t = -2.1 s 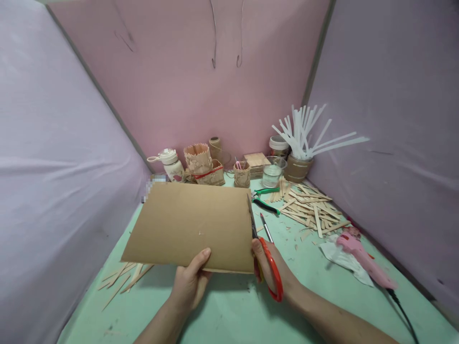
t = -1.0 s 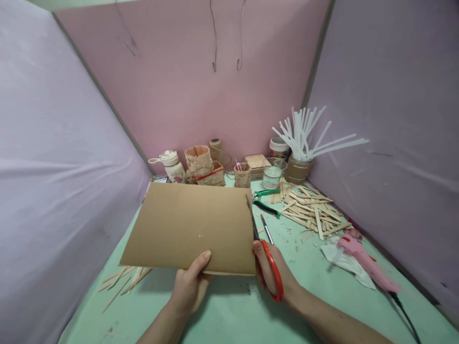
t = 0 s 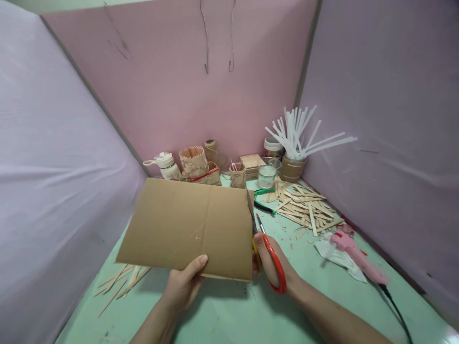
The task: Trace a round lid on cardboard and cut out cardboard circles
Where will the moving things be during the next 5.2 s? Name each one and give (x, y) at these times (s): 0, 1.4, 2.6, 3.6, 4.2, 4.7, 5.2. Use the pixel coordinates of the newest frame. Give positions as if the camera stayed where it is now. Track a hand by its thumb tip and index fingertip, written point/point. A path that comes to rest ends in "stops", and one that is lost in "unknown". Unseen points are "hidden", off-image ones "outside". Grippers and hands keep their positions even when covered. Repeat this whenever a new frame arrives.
red and yellow scissors: (258, 238) hidden (254, 242) (256, 244) (254, 247) (250, 248) (247, 247)
left hand: (206, 254)/(201, 236) (188, 255)/(188, 231) (192, 256)/(193, 233) (190, 255)/(193, 233) (183, 256)/(186, 233) (181, 234)/(184, 225) (185, 237)/(188, 225)

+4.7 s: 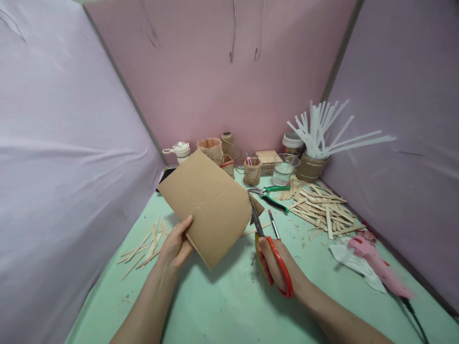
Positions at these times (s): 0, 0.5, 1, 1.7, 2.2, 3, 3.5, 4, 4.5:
brown cardboard sheet: (205, 204) (206, 205) (206, 209) (207, 209) (203, 210) (208, 188) (203, 197) (204, 202) (205, 205)
red and yellow scissors: (263, 239) (259, 238) (260, 238) (261, 240) (260, 242) (260, 247) (254, 251) stops
left hand: (195, 219)/(199, 211) (200, 221)/(202, 212) (201, 222)/(203, 213) (200, 223)/(203, 214) (194, 223)/(198, 212) (239, 247)/(235, 240) (227, 225)/(225, 222) (228, 231)/(226, 227) (226, 232)/(222, 226)
right hand: (258, 235)/(267, 264) (261, 239)/(253, 254) (258, 244)/(256, 256) (259, 241)/(265, 261) (253, 240)/(269, 262) (261, 247)/(255, 267) (255, 253)/(252, 274) (259, 253)/(244, 264) (257, 258)/(248, 269)

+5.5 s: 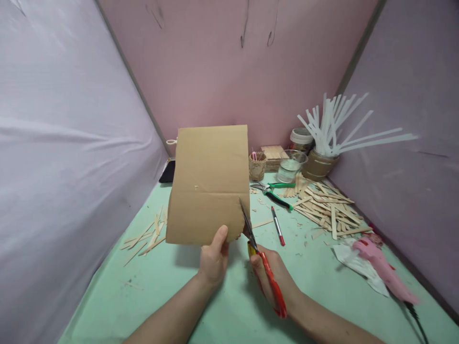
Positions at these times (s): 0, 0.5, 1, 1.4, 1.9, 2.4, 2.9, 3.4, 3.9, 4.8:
brown cardboard sheet: (211, 182) (211, 190) (215, 189) (218, 188) (222, 186) (224, 183) (227, 178) (230, 174) (222, 178) (226, 177)
red and yellow scissors: (255, 247) (250, 247) (253, 245) (254, 244) (255, 247) (257, 248) (257, 248) (254, 247) (242, 238) (244, 231)
right hand: (249, 252)/(258, 267) (254, 258)/(244, 267) (263, 253)/(242, 260) (263, 256)/(246, 262) (261, 257)/(254, 270) (255, 255)/(262, 273) (255, 253)/(265, 271) (246, 253)/(260, 267) (248, 239)/(239, 257) (245, 237)/(247, 252)

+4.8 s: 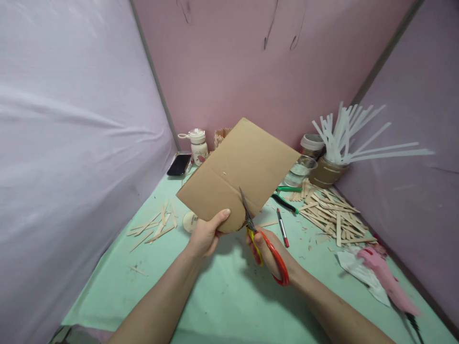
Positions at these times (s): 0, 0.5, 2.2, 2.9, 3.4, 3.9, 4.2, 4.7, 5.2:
brown cardboard sheet: (238, 174) (240, 174) hidden (254, 175) (253, 181) (252, 187) (257, 171) (248, 174) (253, 177)
right hand: (256, 233)/(255, 248) (252, 230)/(261, 253) (253, 229)/(252, 247) (255, 220)/(251, 242) unknown

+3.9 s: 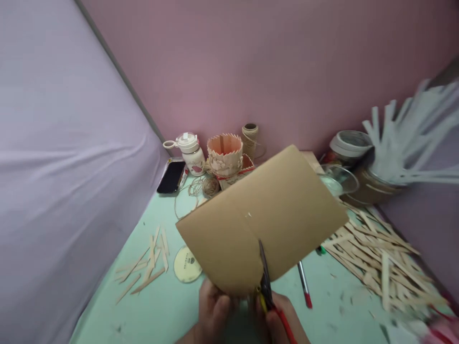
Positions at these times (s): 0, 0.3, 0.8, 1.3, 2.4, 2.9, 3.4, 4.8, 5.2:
brown cardboard sheet: (263, 222) (270, 217) (257, 237) (265, 238) (266, 240) (247, 264) (154, 211) (181, 226) (197, 238)
red and yellow scissors: (268, 293) (266, 301) (260, 332) (262, 325) (274, 319) (289, 340) (304, 319) outside outside
left hand: (229, 295)/(237, 294) (227, 280)/(228, 259) (224, 303)/(223, 258) (232, 303)/(229, 255) (224, 298)/(224, 257) (200, 328)/(211, 289) (171, 252)/(173, 231) (208, 284)/(207, 246) (228, 296)/(226, 259)
right hand: (264, 312)/(258, 327) (254, 314)/(264, 326) outside/(245, 329) outside/(252, 329) (265, 326)/outside outside outside/(291, 326) outside outside

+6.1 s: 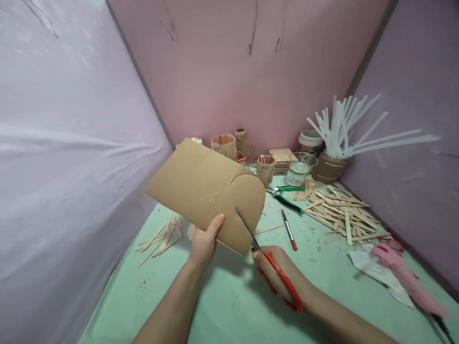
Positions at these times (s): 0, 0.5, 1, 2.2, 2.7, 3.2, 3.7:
brown cardboard sheet: (207, 192) (209, 205) (203, 202) (180, 204) (187, 220) (189, 221) hidden
left hand: (221, 214)/(215, 203) (220, 222)/(214, 213) (214, 222)/(214, 221) (224, 205)/(219, 199) (236, 212)/(227, 204) (244, 212)/(250, 209) unknown
right hand: (250, 248)/(265, 274) (250, 256)/(265, 287) (251, 249)/(275, 275) (267, 272)/(248, 264) (265, 260)/(250, 257) (262, 245)/(260, 269) (262, 244)/(263, 267)

